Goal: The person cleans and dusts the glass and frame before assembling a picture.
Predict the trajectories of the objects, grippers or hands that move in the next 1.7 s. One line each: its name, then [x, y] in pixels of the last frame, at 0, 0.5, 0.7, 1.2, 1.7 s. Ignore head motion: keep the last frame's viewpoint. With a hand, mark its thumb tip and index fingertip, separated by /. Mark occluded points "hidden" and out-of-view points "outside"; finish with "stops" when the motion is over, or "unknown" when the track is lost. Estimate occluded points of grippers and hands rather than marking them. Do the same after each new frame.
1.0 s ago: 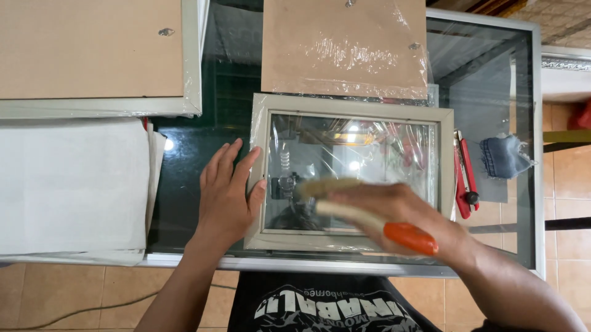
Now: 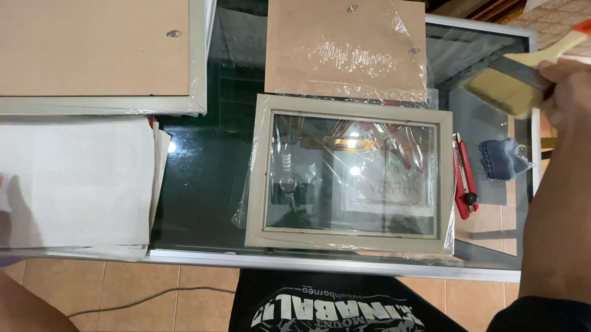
wooden paintbrush with orange handle tip: [524, 74] [485, 60] [486, 72] stops
white paper sheet: [72, 183] [66, 203] [63, 214] [54, 247] [367, 165]
right hand: [547, 63]/[548, 55] [493, 85]/[504, 70] [469, 106]/[474, 88] [469, 126]/[475, 117] [410, 197]/[377, 156]

